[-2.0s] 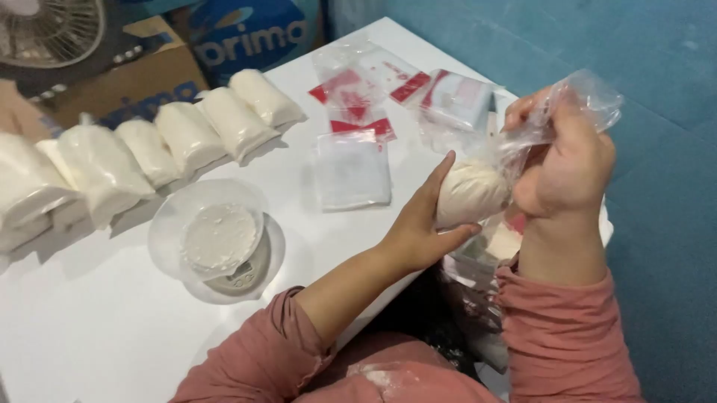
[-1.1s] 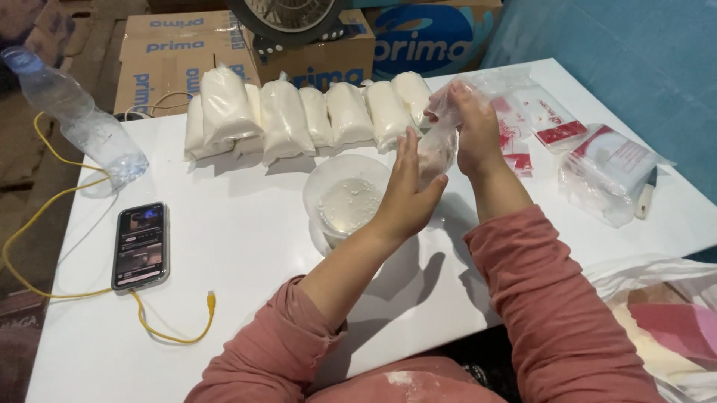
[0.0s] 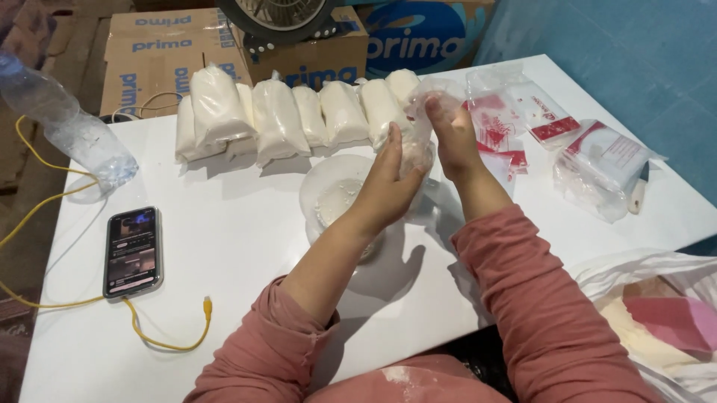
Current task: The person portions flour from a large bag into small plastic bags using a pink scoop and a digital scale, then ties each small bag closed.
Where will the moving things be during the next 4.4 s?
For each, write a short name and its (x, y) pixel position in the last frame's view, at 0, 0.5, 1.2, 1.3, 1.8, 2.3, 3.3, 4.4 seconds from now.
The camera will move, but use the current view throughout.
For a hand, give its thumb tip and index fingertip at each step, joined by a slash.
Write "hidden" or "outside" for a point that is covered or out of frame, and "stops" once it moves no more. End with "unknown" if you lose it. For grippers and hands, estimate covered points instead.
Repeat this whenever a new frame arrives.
small open clear plastic bag of flour: (419, 140) (420, 154) (406, 153) (406, 153) (406, 153) (406, 153) (436, 113) (341, 158)
left hand: (421, 168)/(392, 128) (412, 165)/(383, 118) (307, 190)/(291, 153) (310, 195)/(300, 158) (311, 201)/(309, 161) (320, 194)/(319, 153) (425, 58)/(438, 57) (358, 110)/(338, 88)
right hand: (425, 95)/(412, 96) (468, 146)/(461, 119) (361, 262)/(363, 256) (363, 261)/(364, 257) (363, 261)/(367, 256) (388, 217)/(386, 205) (466, 67)/(457, 73) (362, 100)/(349, 93)

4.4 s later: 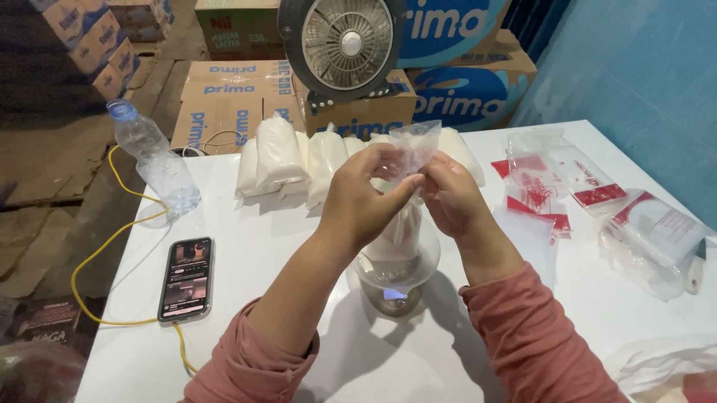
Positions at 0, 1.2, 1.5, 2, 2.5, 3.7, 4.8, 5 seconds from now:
left hand: (422, 176)/(403, 153) (376, 150)/(387, 156) (406, 177)/(406, 106) (425, 191)/(411, 108) (398, 173)/(405, 176) (388, 181)/(398, 181) (459, 274)/(454, 139) (486, 321)/(494, 174)
right hand: (419, 161)/(408, 153) (460, 146)/(455, 149) (455, 163)/(428, 126) (455, 171)/(439, 132) (411, 125)/(409, 152) (419, 175)/(425, 184) (454, 179)/(448, 137) (477, 204)/(482, 148)

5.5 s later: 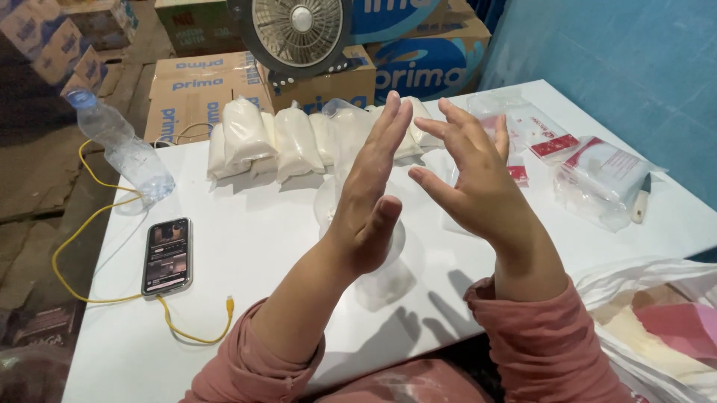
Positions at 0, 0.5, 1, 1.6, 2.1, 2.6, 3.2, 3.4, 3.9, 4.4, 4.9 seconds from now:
small open clear plastic bag of flour: (345, 151) (345, 151) (345, 151) (345, 151) (351, 172) (372, 187) stops
pink plastic scoop: (679, 328) (679, 328) (679, 328) (679, 328) (679, 328) (679, 328) (679, 328) (679, 328) (681, 326) (681, 340) (681, 349)
left hand: (392, 202)/(408, 111) (322, 186)/(338, 94) (297, 165)/(314, 90) (305, 153)/(338, 139) (322, 137)/(334, 133) (352, 143)/(329, 52) (638, 262)/(645, 190) outside (690, 304)/(711, 284) (693, 306)/(716, 285) (692, 308)/(712, 288)
right hand: (412, 172)/(414, 126) (381, 177)/(381, 125) (363, 164)/(362, 106) (358, 158)/(361, 148) (362, 141)/(368, 100) (366, 141)/(365, 79) (593, 242)/(635, 195) (710, 297)/outside outside outside outside

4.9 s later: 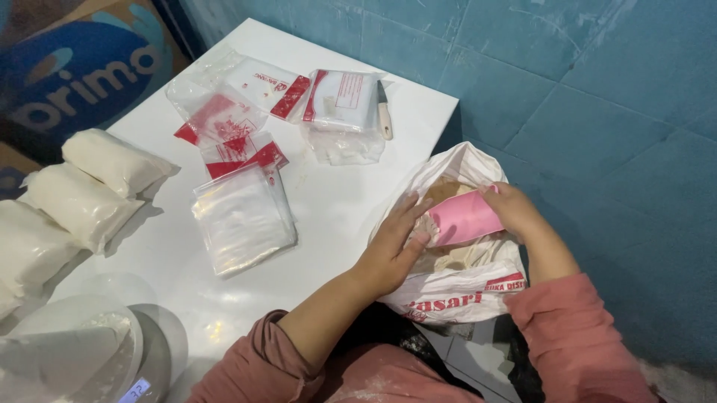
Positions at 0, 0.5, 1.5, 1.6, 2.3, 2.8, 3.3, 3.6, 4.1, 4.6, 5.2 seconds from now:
small open clear plastic bag of flour: (54, 358) (54, 358) (54, 358) (54, 358) (54, 358) (54, 358) (54, 358) outside outside outside outside
pink plastic scoop: (462, 218) (478, 220) (482, 213) (480, 211) (319, 182) (187, 160) (84, 147) (60, 155) (51, 166) (34, 182) outside
left hand: (426, 235)/(432, 201) (428, 197)/(434, 179) (424, 190)/(436, 174) (418, 190)/(433, 170) unknown
right hand: (480, 188)/(483, 190) (507, 191)/(507, 192) (530, 193)/(512, 190) (528, 192)/(512, 190) (326, 155)/(309, 168) (149, 139)/(150, 157) (14, 120)/(25, 156) outside outside outside outside

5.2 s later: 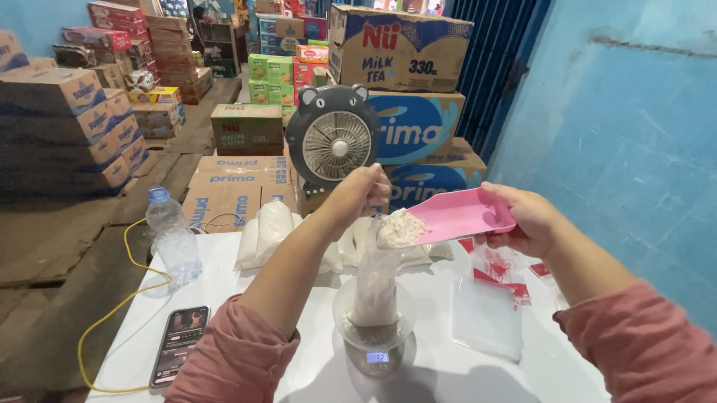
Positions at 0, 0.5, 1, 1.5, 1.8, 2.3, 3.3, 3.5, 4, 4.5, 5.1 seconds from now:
pink plastic scoop: (450, 217) (456, 209) (451, 208) (445, 210) (431, 201) (424, 187) (450, 179) (459, 174) (525, 204) outside outside
left hand: (380, 166)/(389, 181) (369, 162)/(402, 185) (388, 182)/(399, 182) (382, 217)/(404, 176) (382, 214)/(402, 168) (367, 158)/(386, 162) (345, 152)/(384, 152) (351, 152)/(386, 144) (439, 199)/(468, 152) (585, 308)/(613, 317) (702, 373)/outside
right hand: (482, 184)/(471, 203) (482, 173)/(473, 185) (476, 171)/(468, 179) (465, 170)/(461, 179) (443, 155)/(441, 162) (438, 136)/(435, 137) (482, 132)/(479, 137) (495, 126)/(492, 134) (577, 172)/(566, 185) outside outside

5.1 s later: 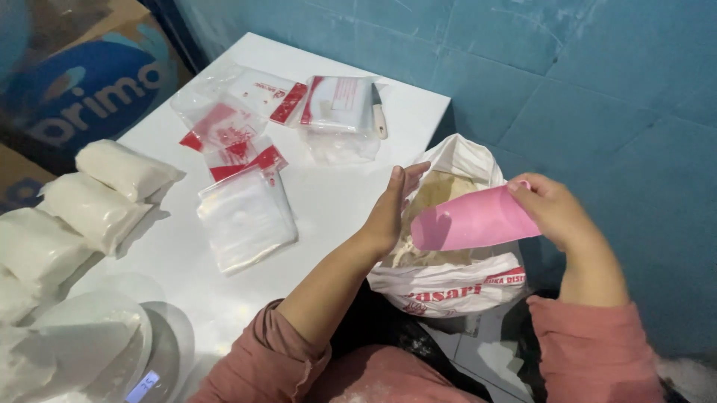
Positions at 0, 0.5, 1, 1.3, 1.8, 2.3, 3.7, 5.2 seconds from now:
small open clear plastic bag of flour: (56, 358) (56, 358) (56, 358) (56, 358) (56, 358) (56, 358) (56, 358) (29, 337)
pink plastic scoop: (475, 218) (450, 224) (481, 220) (478, 219) (479, 215) (457, 183) (45, 186) outside
left hand: (396, 168)/(430, 164) (393, 178)/(419, 169) (401, 197)/(421, 174) (412, 210)/(423, 179) (414, 208)/(415, 170) (274, 183)/(299, 118) outside outside
right hand: (513, 186)/(506, 192) (476, 197)/(472, 200) (511, 195)/(509, 194) (502, 198)/(498, 197) (502, 197)/(497, 203) (479, 157)/(470, 161) (41, 135)/(60, 159) outside

